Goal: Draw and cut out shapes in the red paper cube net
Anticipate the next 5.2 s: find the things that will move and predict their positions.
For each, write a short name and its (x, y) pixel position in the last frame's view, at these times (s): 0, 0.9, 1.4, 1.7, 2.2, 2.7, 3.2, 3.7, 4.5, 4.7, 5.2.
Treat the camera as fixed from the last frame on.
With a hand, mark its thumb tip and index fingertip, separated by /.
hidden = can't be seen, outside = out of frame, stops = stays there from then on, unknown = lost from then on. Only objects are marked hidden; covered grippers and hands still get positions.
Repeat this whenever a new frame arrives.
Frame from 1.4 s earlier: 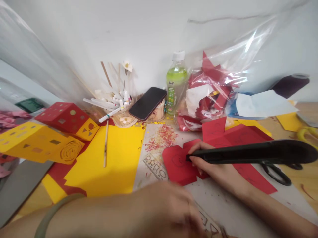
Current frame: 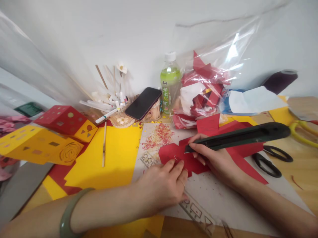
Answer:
red paper cube net: (216, 149) (219, 163) (212, 153) (209, 148) (208, 148) (209, 149) (210, 149) (210, 148) (209, 148) stops
black utility knife: (238, 138) (240, 134) (223, 144) (222, 151) (218, 152) (218, 156) (218, 157) (213, 157) (209, 163) stops
left hand: (189, 189)/(183, 168) (173, 168)/(178, 163) (176, 165)/(181, 161) (175, 164)/(180, 161) (175, 164)/(181, 160) (174, 164)/(181, 159) (174, 164)/(180, 159) (174, 165)/(180, 160) (173, 164)/(180, 160) stops
right hand: (189, 143)/(191, 146) (187, 147)/(190, 146) (184, 147)/(185, 145) (184, 150)/(185, 149) (184, 149)/(184, 149) (185, 152)/(184, 151) (186, 154)/(184, 152) (186, 151)/(186, 152) (187, 155)/(189, 156) stops

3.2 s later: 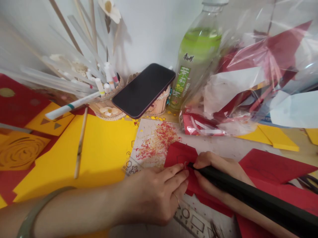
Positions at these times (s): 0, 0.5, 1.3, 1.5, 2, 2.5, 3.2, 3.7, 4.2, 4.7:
red paper cube net: (243, 184) (244, 182) (243, 182) (242, 182) (242, 180) (242, 180) (246, 175) (250, 168) (247, 169) (244, 168)
black utility knife: (256, 198) (251, 202) (239, 206) (238, 205) (239, 206) (239, 207) (305, 211) (282, 213) (270, 217) (259, 217)
left hand: (181, 193)/(188, 181) (181, 195)/(188, 182) (181, 194)/(188, 181) (180, 194)/(188, 181) (181, 193)/(188, 181) (180, 191)/(187, 181) (190, 215)/(195, 196) (191, 212)/(195, 194) (191, 216)/(197, 194) (189, 214)/(198, 195)
right hand: (196, 172)/(196, 173) (199, 172)/(202, 178) (198, 175)/(206, 184) (199, 175)/(204, 183) (200, 179)/(206, 185) (202, 180)/(206, 185) (225, 180)/(231, 181) (201, 178)/(203, 179) (201, 178)/(203, 182) (200, 180)/(202, 185)

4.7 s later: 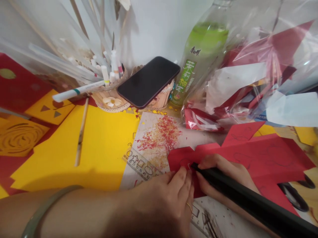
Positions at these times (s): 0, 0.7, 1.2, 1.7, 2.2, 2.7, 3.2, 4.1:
black utility knife: (253, 200) (251, 202) (264, 205) (277, 206) (274, 210) (270, 215) (268, 218) (269, 197)
right hand: (199, 170)/(202, 174) (201, 173)/(205, 179) (204, 173)/(206, 179) (203, 175)/(208, 180) (206, 176)/(209, 183) (208, 181)/(212, 192) (209, 182)/(213, 195) (210, 173)/(215, 175)

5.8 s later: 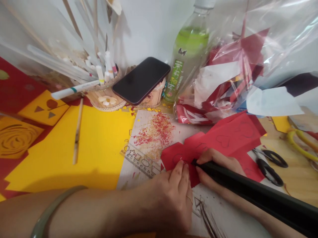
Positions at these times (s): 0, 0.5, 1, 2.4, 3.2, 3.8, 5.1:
red paper cube net: (218, 142) (217, 143) (218, 142) (228, 147) (227, 147) (227, 145) (222, 144)
black utility knife: (258, 193) (255, 193) (259, 184) (290, 166) (283, 166) (286, 185) (256, 180)
left hand: (190, 191)/(190, 178) (190, 191)/(190, 177) (185, 192)/(188, 180) (186, 155)/(184, 159) (176, 149)/(183, 153) (175, 159)/(185, 160) (178, 162)/(175, 159)
right hand: (197, 165)/(200, 167) (198, 168)/(203, 170) (200, 164)/(203, 164) (212, 151)/(215, 150) (210, 151)/(213, 150) (204, 158)/(206, 157) (190, 162)/(191, 160)

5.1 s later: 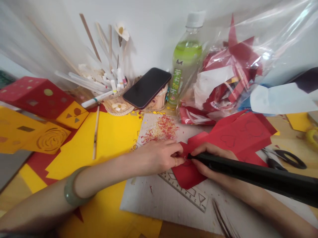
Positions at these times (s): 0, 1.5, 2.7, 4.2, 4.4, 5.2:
red paper cube net: (224, 142) (223, 144) (227, 143) outside (196, 118) (187, 139)
black utility knife: (256, 175) (257, 177) (273, 169) hidden outside (306, 161)
left hand: (182, 160)/(180, 158) (181, 161)/(179, 158) (182, 163)/(185, 163) (204, 142)/(198, 142) (186, 131)/(185, 133) (197, 182)/(193, 174)
right hand: (193, 159)/(194, 158) (194, 160)/(194, 160) (201, 158)/(202, 161) unknown

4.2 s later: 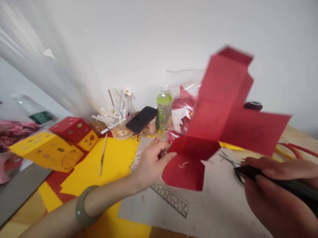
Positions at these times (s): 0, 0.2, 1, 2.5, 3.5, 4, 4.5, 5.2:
red paper cube net: (216, 119) (175, 138) (169, 154) (161, 145) stops
black utility knife: hidden (267, 179) (232, 161) (201, 170) (207, 154) (199, 159) (190, 166) (186, 170)
left hand: (174, 153)/(172, 154) (168, 148)/(169, 150) (175, 186)/(176, 183) (169, 173)/(176, 168) (167, 171)/(175, 169) (168, 173)/(174, 169) stops

